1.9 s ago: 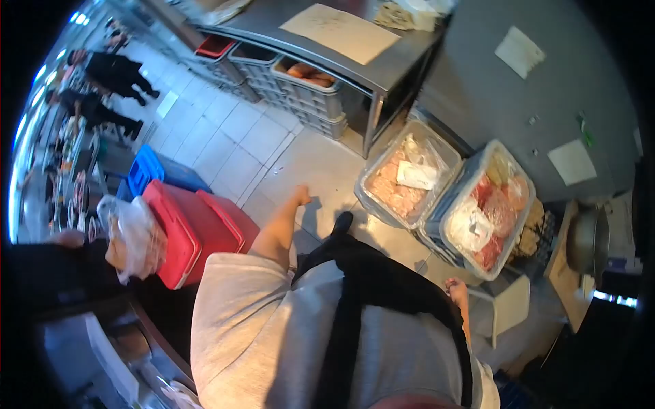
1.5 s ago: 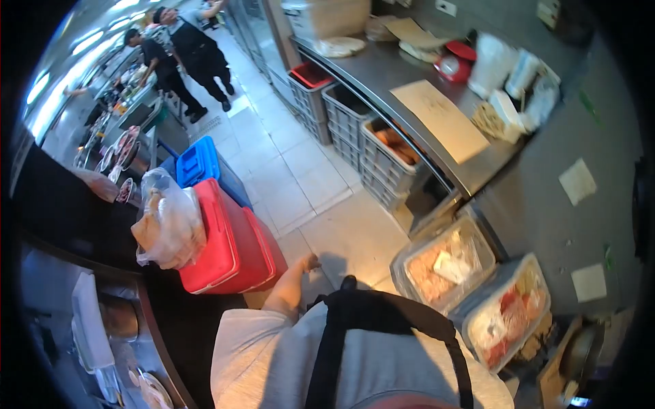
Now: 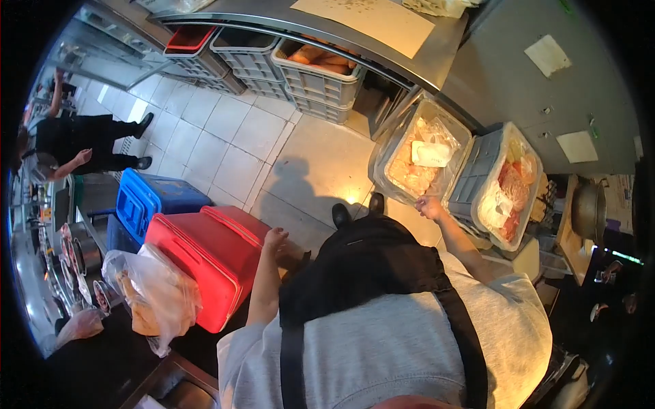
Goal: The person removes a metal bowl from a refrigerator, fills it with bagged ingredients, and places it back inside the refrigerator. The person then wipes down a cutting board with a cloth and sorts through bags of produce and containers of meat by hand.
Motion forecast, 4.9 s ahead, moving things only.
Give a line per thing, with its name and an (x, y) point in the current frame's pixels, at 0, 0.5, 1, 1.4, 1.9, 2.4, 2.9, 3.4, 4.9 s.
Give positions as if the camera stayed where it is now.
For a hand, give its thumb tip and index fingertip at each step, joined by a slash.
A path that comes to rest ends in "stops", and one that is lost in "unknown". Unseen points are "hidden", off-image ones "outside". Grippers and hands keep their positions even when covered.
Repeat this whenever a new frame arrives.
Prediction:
clear bag of red chilies: hidden hidden hidden hidden (439, 361) (439, 361) (439, 361) (443, 358) (441, 407)
left hand: (288, 230)/(284, 224) (295, 223)/(288, 217) (334, 275)/(331, 276) (366, 312)/(363, 312) (384, 324)/(381, 324) (380, 333)/(371, 333) (433, 326)/(429, 325) (429, 357)/(425, 359) outside
right hand: (419, 205)/(417, 203) (428, 221)/(430, 222) (439, 203)/(434, 202) (427, 202)/(423, 199) (389, 248)/(385, 245) (399, 242)/(397, 238) (425, 213)/(422, 212) (450, 243)/(446, 236) (443, 378)/(430, 377)

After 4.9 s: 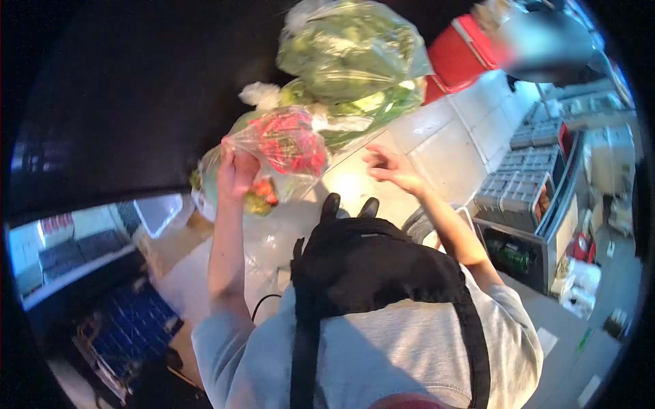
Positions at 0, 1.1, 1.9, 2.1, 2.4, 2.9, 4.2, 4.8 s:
clear bag of red chilies: (288, 141) (410, 170) (514, 241) (542, 246) (563, 243) hidden hidden hidden
small translucent bag of green vegetables: (273, 145) (273, 145) (273, 145) (273, 145) (273, 145) (273, 145) (252, 154) (265, 150)
left hand: (231, 142)/(235, 131) (397, 166)/(401, 155) (457, 154)/(455, 156) (443, 149)/(440, 149) (398, 158)/(392, 154) (372, 181)/(369, 184) (260, 175)/(261, 176) (252, 140)/(230, 140)
right hand: (374, 168)/(370, 149) (418, 173)/(408, 162) (528, 244)/(529, 239) (556, 250)/(556, 249) (564, 243)/(560, 242) (442, 177)/(438, 172) (440, 156)/(438, 153) (386, 195)/(387, 189)

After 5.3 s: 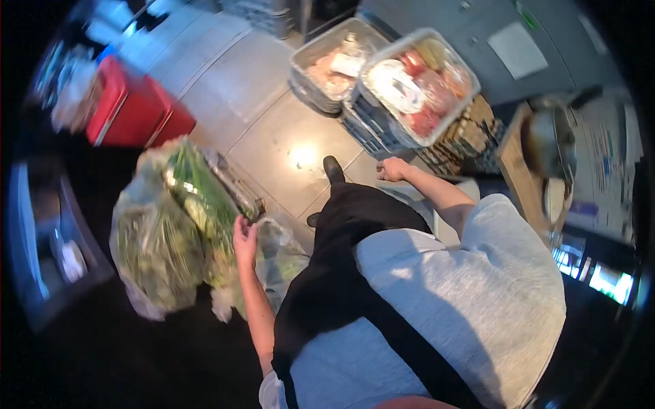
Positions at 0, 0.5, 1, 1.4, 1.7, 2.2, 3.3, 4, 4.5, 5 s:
knotted white plastic bag: (394, 86) (394, 86) (395, 83) (393, 91) (408, 69) outside outside outside stops
left hand: (252, 223)/(238, 216) (300, 157)/(295, 150) (287, 106)/(287, 100) (313, 59)/(315, 53) (342, 41)/(343, 34) (228, 100)/(222, 105) (154, 48)/(151, 54) (154, 10)/(154, 12) (171, 6)/(172, 8) (193, 9)/(197, 7)
right hand: (377, 177)/(378, 168) (397, 109)/(401, 103) (412, 84)/(410, 88) (402, 102)/(400, 109) (432, 58)/(433, 63) outside unknown

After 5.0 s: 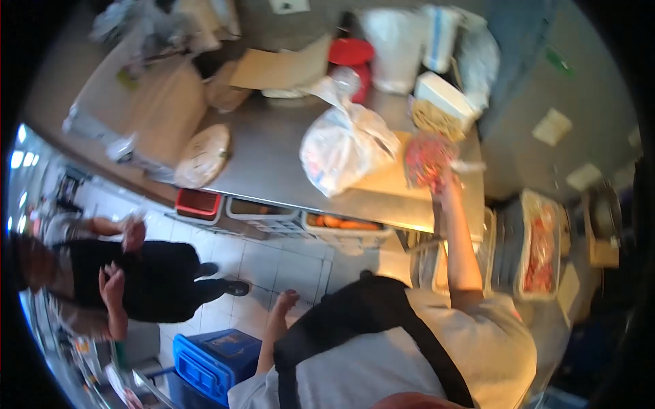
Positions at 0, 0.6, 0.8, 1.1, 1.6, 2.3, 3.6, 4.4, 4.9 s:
left hand: (298, 298)/(299, 290) (303, 296)/(301, 291) (310, 296)/(309, 291) (178, 251)/(191, 240) (308, 294)/(303, 287) (345, 327)/(339, 321) (442, 308)/(440, 303) (445, 305)/(442, 300) (493, 251)/(502, 235)
right hand: (443, 167)/(442, 170) (462, 173)/(463, 171) (465, 179)/(465, 179) (464, 191)/(465, 192) (468, 148)/(471, 136) (489, 182)/(491, 167) (518, 336)/(517, 337) (515, 340)/(513, 340) (519, 325)/(518, 323)

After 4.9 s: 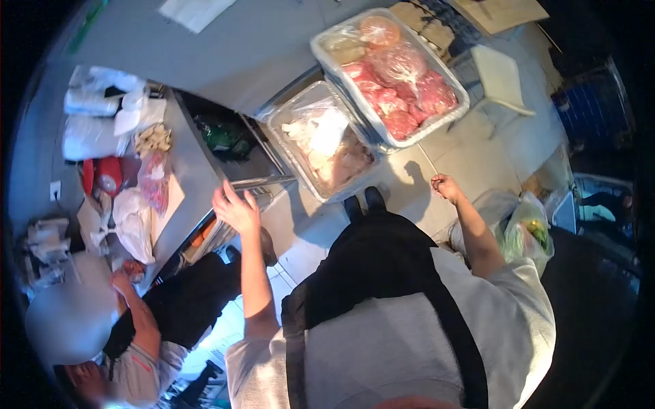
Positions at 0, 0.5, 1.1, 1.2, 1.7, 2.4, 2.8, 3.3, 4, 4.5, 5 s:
clear bag of pale yellow-green food: (344, 47) (344, 47) (344, 47) (343, 51) (357, 56) outside (81, 111) (85, 193) (120, 193) (131, 191) (127, 181)
left hand: (247, 190)/(225, 178) (223, 160)/(198, 155) (226, 158)/(198, 147) (227, 157)/(198, 146) (227, 161)/(197, 150) (226, 165)/(194, 156) (221, 189)/(197, 178) (221, 191)/(200, 180) (195, 184)/(187, 182) (198, 181)/(188, 178) (205, 175)/(190, 172)
right hand: (432, 179)/(430, 177) (405, 88)/(405, 91) (345, 42)/(343, 37) (339, 38)/(341, 36) (363, 70)/(360, 64) outside unknown

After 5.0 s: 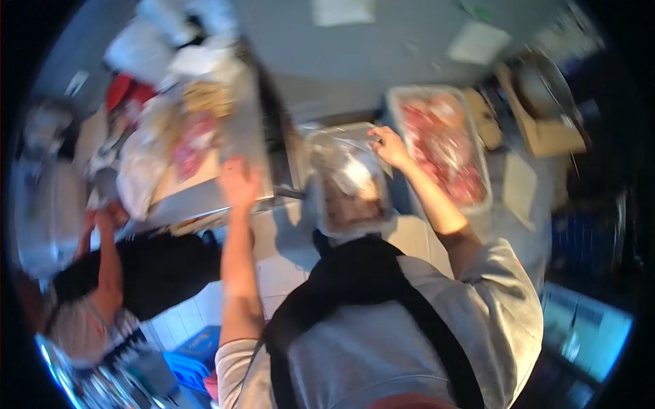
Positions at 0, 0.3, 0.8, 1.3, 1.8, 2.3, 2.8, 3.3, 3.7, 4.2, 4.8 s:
bagged round tub of orange food: (446, 108) (446, 108) (446, 108) (446, 109) (445, 109) (443, 110) (438, 114) (448, 159) (446, 154) (254, 154) (198, 176)
left hand: (254, 168)/(240, 156) (269, 163)/(245, 148) (267, 165)/(248, 146) (275, 158)/(254, 141) (271, 161)/(252, 143) (271, 161)/(252, 143) (268, 163)/(250, 144) (265, 166)/(240, 150) (265, 165)/(237, 151) (212, 179)/(202, 171) (186, 191)/(180, 186)
right hand: (372, 142)/(370, 132) (445, 184)/(445, 181) (441, 137)/(441, 138) (439, 108)/(446, 102) (434, 120)/(438, 121) (435, 111)/(442, 105) (441, 117)/(440, 113) (451, 147)/(447, 139) (454, 148)/(452, 142) (270, 133)/(258, 129) (217, 187)/(200, 165)

